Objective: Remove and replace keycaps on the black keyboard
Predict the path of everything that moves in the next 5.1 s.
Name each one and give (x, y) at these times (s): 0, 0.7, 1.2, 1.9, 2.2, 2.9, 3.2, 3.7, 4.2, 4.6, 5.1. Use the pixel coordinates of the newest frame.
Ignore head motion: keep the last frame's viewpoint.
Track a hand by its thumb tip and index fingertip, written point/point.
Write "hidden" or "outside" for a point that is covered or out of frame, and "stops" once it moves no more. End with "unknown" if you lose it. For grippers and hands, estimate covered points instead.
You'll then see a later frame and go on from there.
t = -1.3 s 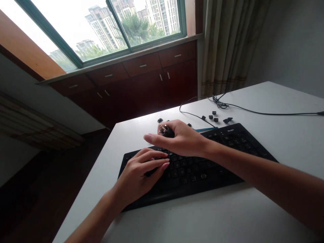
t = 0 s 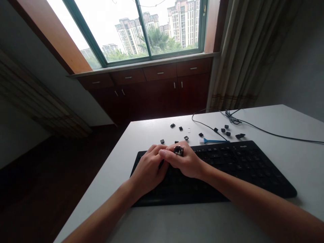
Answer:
black multi-bit screwdriver: (179, 151) (180, 152) (198, 122) (201, 126) (248, 128) (234, 175) (227, 179) (236, 190) (233, 190) (232, 189) (259, 147)
small black keycap: (186, 138) (186, 138) (186, 138) (191, 128) (229, 127) (211, 166) (210, 170) hidden hidden hidden hidden
left hand: (167, 158)/(174, 154) (168, 158)/(175, 153) (168, 158)/(176, 156) (168, 157)/(176, 155) (170, 159)/(177, 153) (201, 183)/(218, 172) (202, 184)/(217, 176) (205, 180)/(205, 176) (202, 180)/(209, 166) (204, 182)/(212, 166) (205, 183)/(212, 171)
right hand: (158, 158)/(172, 165) (163, 159)/(176, 170) (178, 121)/(188, 136) (192, 133)/(194, 130) (230, 132)/(234, 128) (218, 172)/(218, 166) (212, 179)/(213, 170) (216, 185)/(211, 178) (218, 180)/(208, 177) (218, 178)/(207, 177) (244, 152)/(240, 149)

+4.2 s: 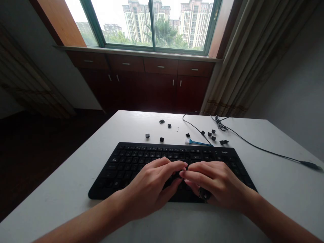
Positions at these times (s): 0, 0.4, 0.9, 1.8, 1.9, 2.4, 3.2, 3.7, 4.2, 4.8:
black multi-bit screwdriver: (205, 194) (204, 193) (237, 156) (235, 163) (233, 164) (235, 164) (251, 139) (229, 146) (236, 149) (257, 142)
left hand: (178, 180)/(187, 167) (179, 183)/(189, 168) (180, 184)/(189, 172) (180, 183)/(188, 182) stops
right hand: (193, 182)/(183, 179) (193, 181)/(183, 179) (223, 159)/(220, 155) (219, 168)/(215, 167) (218, 168)/(215, 168) (219, 169)/(214, 167) (224, 132)/(241, 155) (210, 140)/(223, 160) (217, 143)/(228, 162) (227, 135)/(243, 159)

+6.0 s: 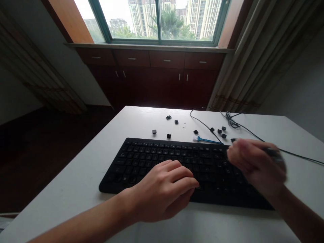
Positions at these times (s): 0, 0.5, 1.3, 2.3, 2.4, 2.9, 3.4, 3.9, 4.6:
black multi-bit screwdriver: (272, 155) (242, 144) (243, 146) (243, 134) (241, 132) (233, 134) (235, 134) stops
small black keycap: (224, 128) (224, 128) (224, 128) (224, 128) (224, 128) (227, 130) (229, 131) (227, 132) (224, 135)
left hand: (190, 191)/(199, 188) (190, 191)/(201, 189) (190, 188)/(202, 189) (189, 191)/(202, 191) (189, 191)/(201, 192) (190, 190)/(203, 190) (190, 191)/(203, 193) (190, 192)/(202, 190) (149, 135)/(160, 129)
right hand: (238, 142)/(252, 169) (219, 137)/(233, 159) (220, 140)/(234, 160) (236, 131)/(231, 128) (233, 130)/(229, 126) (227, 133)/(224, 131) (229, 133)/(226, 128) (227, 134)/(226, 132) (225, 135)/(228, 135)

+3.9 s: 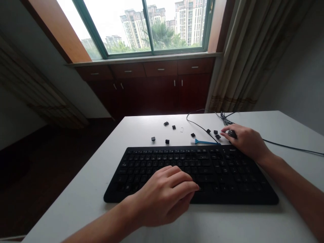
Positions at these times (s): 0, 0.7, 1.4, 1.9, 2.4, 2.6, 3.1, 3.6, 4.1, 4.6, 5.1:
black multi-bit screwdriver: (232, 134) (233, 133) (235, 134) (236, 134) (238, 133) (223, 154) (214, 169) (214, 176) (204, 187) (142, 213) (146, 210)
small black keycap: (153, 139) (153, 139) (156, 140) (162, 140) (169, 138) (182, 145) (191, 155) (193, 160) (184, 171) (129, 195) (133, 192)
left hand: (190, 194)/(201, 191) (149, 142)/(159, 136) (155, 145)/(158, 141) (162, 141)/(165, 139) (169, 139)/(171, 137) (183, 145)/(183, 144) (193, 155)/(195, 152) (168, 145)/(169, 143) (138, 131)/(145, 135) (139, 133)/(146, 136) (140, 134)/(145, 138)
right hand: (223, 134)/(223, 132) (222, 135)/(226, 134) (222, 136)/(227, 135) (222, 137)/(228, 135) (224, 131)/(228, 127) (208, 149)/(207, 140) (200, 160)/(194, 153) (200, 165)/(192, 161) (193, 177)/(185, 173) (137, 199)/(129, 197) (143, 195)/(132, 195)

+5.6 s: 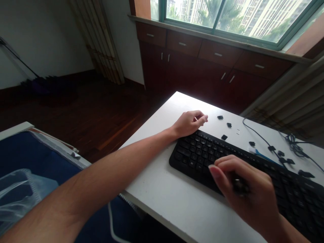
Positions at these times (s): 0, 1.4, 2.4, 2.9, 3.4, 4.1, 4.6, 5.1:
black multi-bit screwdriver: (240, 186) (226, 157) (297, 132) (275, 129) (265, 126) (269, 121) (270, 121) (246, 128)
wide black keycap: (220, 117) (220, 117) (218, 116) (229, 118) (237, 116) (241, 117) (246, 121) (239, 120)
left hand: (208, 116)/(208, 122) (209, 114)/(206, 120) (218, 121)/(224, 119) (239, 116)/(234, 117) (244, 113)/(246, 115) (245, 119)/(247, 113) (254, 125)/(251, 120) (246, 126)/(243, 120)
right hand: (213, 171)/(218, 177) (207, 154)/(225, 163) (283, 138)/(281, 139) (265, 136)/(261, 134) (257, 133)/(253, 131) (258, 126)/(253, 125) (258, 124)/(255, 127) (242, 133)/(242, 134)

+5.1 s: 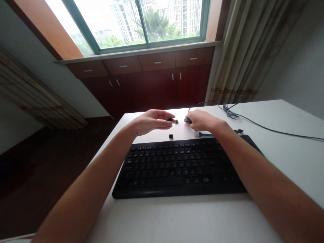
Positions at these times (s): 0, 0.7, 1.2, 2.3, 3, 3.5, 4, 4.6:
black multi-bit screwdriver: (188, 120) (188, 121) (189, 122) (197, 121) (226, 107) (201, 121) (200, 124) (195, 126)
wide black keycap: (172, 120) (174, 124) (172, 123) (172, 125) (174, 130) hidden hidden hidden
left hand: (173, 125)/(175, 118) (174, 128)/(178, 123) (175, 128)/(178, 123) (175, 130)/(179, 125) (174, 134)/(179, 130) (179, 133)/(182, 132) stops
right hand: (186, 126)/(189, 126) (186, 127)/(190, 125) (189, 129)/(191, 127) (195, 130)/(196, 125) (219, 120)/(221, 117) (200, 132)/(201, 127) (200, 137)/(201, 130) (197, 134)/(197, 131)

